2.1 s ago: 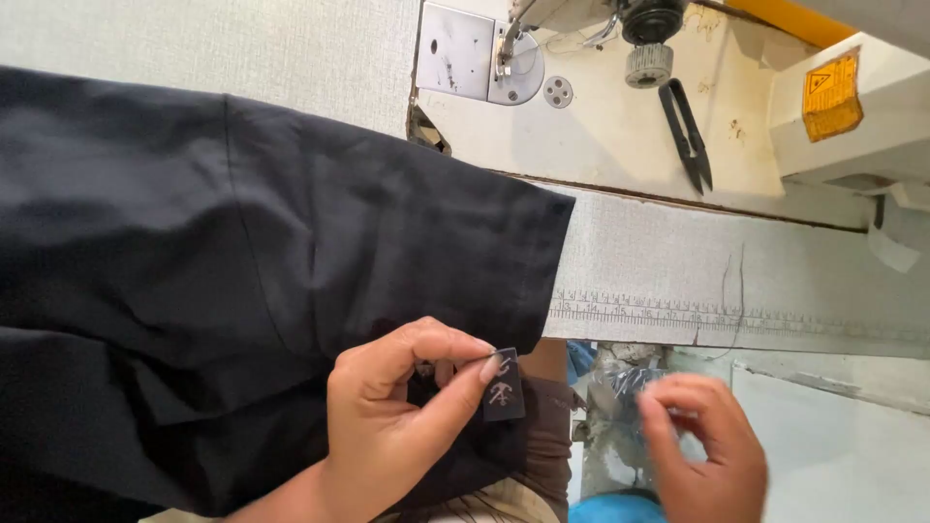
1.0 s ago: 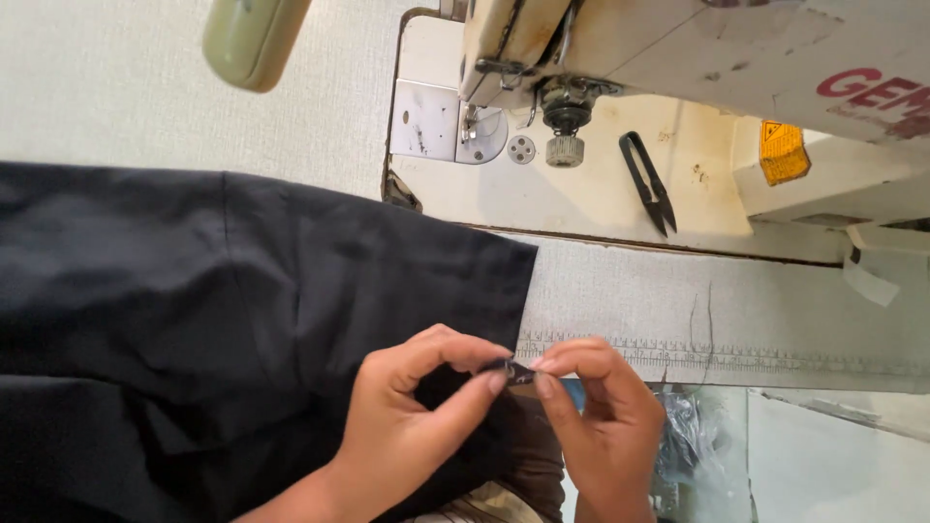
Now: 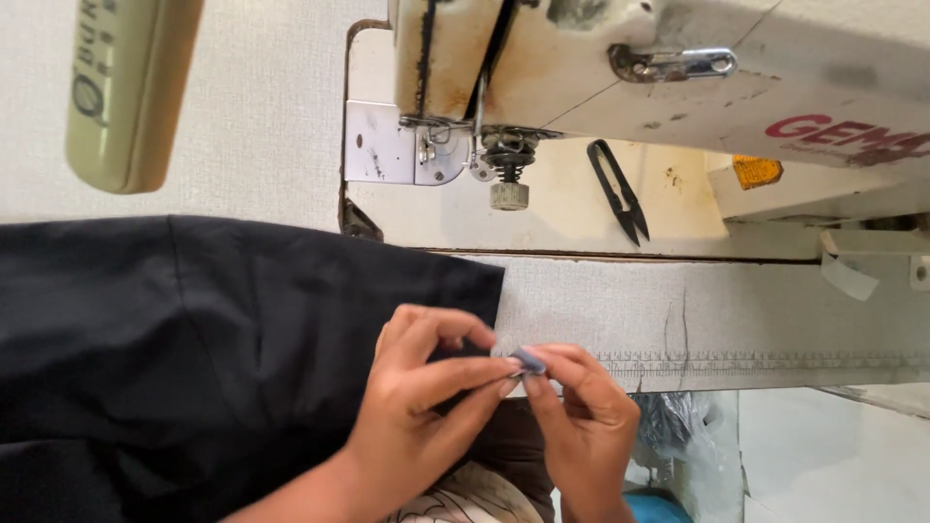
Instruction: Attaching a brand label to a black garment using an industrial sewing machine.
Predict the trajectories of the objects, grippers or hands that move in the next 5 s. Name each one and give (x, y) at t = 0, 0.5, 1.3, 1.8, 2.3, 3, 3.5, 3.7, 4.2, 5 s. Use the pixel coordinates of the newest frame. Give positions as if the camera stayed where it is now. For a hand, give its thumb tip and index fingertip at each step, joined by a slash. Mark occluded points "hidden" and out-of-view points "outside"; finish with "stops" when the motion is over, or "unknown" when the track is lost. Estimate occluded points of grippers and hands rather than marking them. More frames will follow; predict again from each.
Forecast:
black garment: (203, 370) (201, 329) (195, 318) stops
small black brand label: (527, 363) (528, 324) (505, 342) (503, 352) (501, 344) (514, 351) (503, 344) (493, 346) (474, 341) (470, 331)
left hand: (508, 372)/(518, 368) (480, 288)/(468, 274) (457, 303)/(445, 298) (455, 303)/(437, 299) (453, 303)/(444, 302) (453, 299)/(455, 298) (452, 307)/(454, 306) (452, 310)/(454, 309) (449, 306)/(447, 313) (444, 298)/(446, 306)
right hand: (529, 374)/(525, 357) (534, 334)/(524, 319) (505, 348)/(496, 338) (508, 353)/(494, 351) (506, 341)/(489, 345) (525, 349)/(504, 346) (508, 343)/(496, 332) (491, 349)/(477, 336) (470, 349)/(468, 337) (468, 338)/(461, 334)

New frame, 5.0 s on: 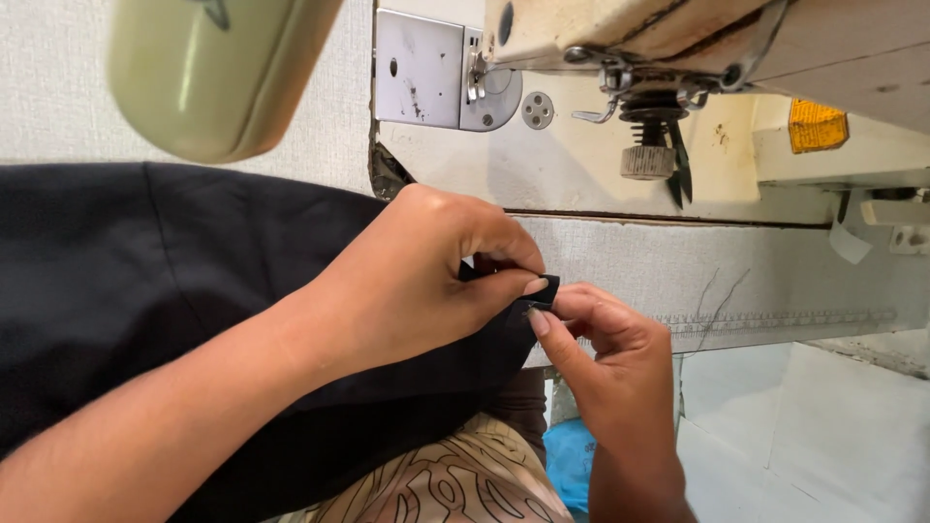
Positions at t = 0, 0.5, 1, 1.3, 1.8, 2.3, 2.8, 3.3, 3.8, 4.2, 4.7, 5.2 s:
black garment: (196, 305) (198, 305) (228, 420) (238, 447) (246, 483) (247, 477) (258, 456) (251, 459) (249, 461) (243, 477) (238, 460) (195, 322)
small black brand label: (536, 309) (537, 307) (542, 431) (531, 416) (512, 419) (518, 389) (512, 383) (520, 360) (517, 360) (519, 350) (515, 338) (517, 340)
left hand: (532, 280)/(533, 289) (536, 281)/(530, 286) (527, 367)/(496, 376) (538, 369)/(495, 337) (501, 405)/(466, 383) (490, 391)/(476, 366) (503, 375)/(481, 356) (497, 344)/(495, 352) (499, 349)/(494, 347) (505, 342)/(490, 344) (525, 324)/(513, 330) (531, 333)/(526, 314)
right hand: (534, 317)/(525, 312) (529, 316)/(530, 314) (542, 429)/(540, 420) (531, 412)/(538, 413) (505, 404)/(509, 405) (513, 393)/(507, 389) (525, 374)/(531, 362) (531, 357)/(544, 343) (530, 349)/(547, 337) (521, 356)/(541, 330) (517, 349)/(533, 331) (513, 340)/(533, 336)

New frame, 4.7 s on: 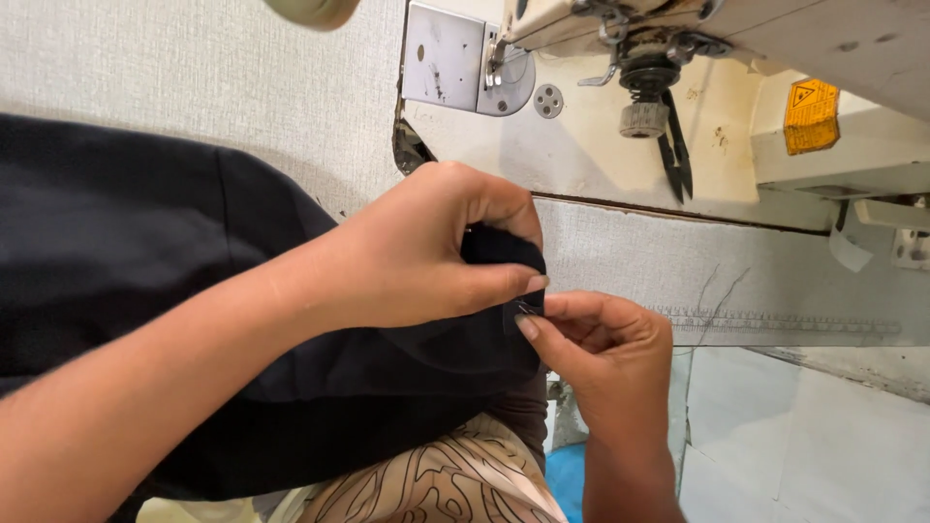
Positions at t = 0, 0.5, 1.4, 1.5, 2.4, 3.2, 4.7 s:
black garment: (262, 392) (236, 261) (227, 285) (227, 289) (262, 314) (271, 304) (250, 334)
small black brand label: (520, 312) (523, 305) hidden hidden hidden hidden (486, 153)
left hand: (531, 277)/(520, 282) (536, 287)/(533, 272) (493, 278)/(502, 273) (490, 276)/(501, 262) (480, 148)/(460, 142) (472, 117)/(402, 111) (452, 147)/(469, 112)
right hand: (522, 324)/(538, 306) (519, 313)/(538, 309) (505, 294)/(517, 289) (505, 290)/(517, 283) (507, 340)/(506, 308) (472, 252)/(486, 159) (478, 255)/(490, 174)

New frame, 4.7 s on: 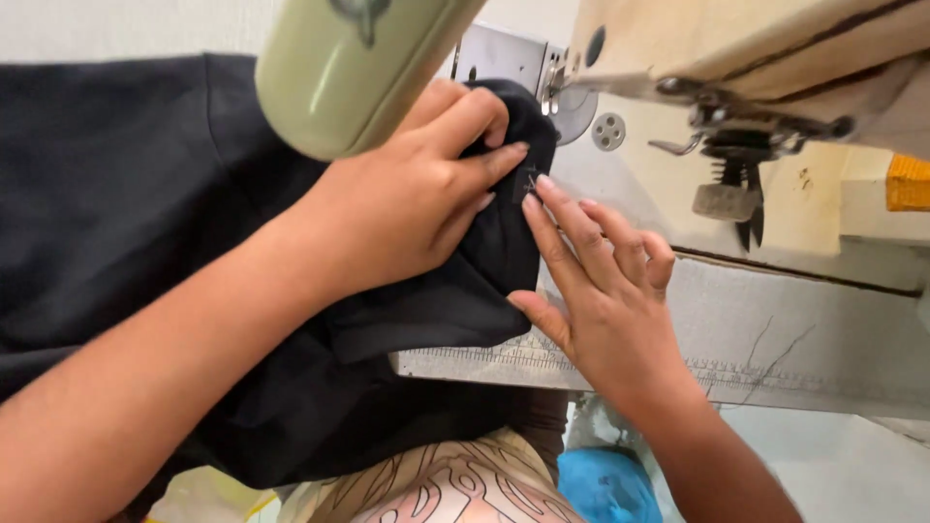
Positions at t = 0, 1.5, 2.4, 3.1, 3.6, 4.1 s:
black garment: (269, 363) (291, 343) (311, 300) (299, 316) (248, 227) (246, 222)
left hand: (492, 185)/(515, 146) (514, 165)/(508, 146) (552, 126)/(528, 96) (528, 112)/(541, 112) (466, 159)/(467, 167) (513, 187)/(525, 183)

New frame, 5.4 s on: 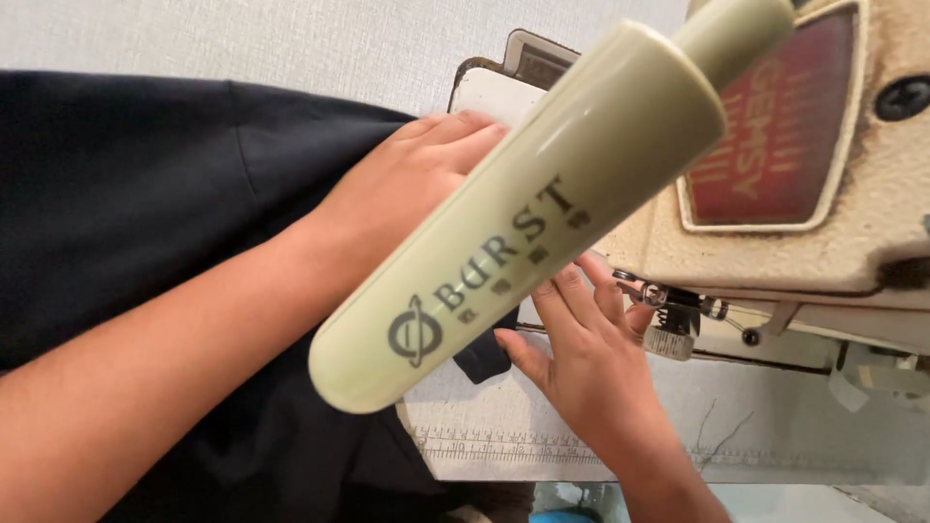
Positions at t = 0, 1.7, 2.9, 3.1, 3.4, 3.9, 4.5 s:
black garment: (232, 240) (241, 267) (245, 258) (242, 261) (232, 258) (195, 270) (203, 275)
left hand: (517, 229)/(528, 177) (464, 259)/(496, 194) (421, 250)/(517, 241) (412, 245)/(515, 252) (418, 246)/(508, 249) (510, 251)/(515, 214) (485, 254)/(511, 213)
right hand: (506, 333)/(524, 274) outside/(683, 465) unknown

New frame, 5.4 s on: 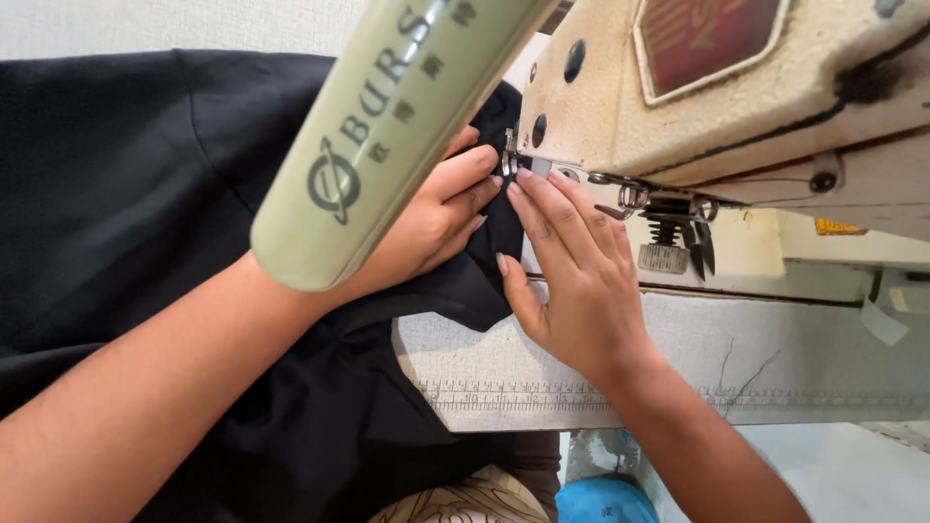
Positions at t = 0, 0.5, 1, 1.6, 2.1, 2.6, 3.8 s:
left hand: (484, 207)/(489, 173) (493, 190)/(465, 177) (483, 202)/(488, 167) (478, 200)/(492, 147) (479, 197)/(499, 146) (447, 188)/(507, 165) (445, 194)/(492, 157)
right hand: (508, 252)/(510, 193) (510, 249)/(514, 188) (515, 246)/(515, 186) (516, 235)/(522, 176) (521, 230)/(528, 171) (873, 307)/(919, 283) (824, 310)/(836, 274)

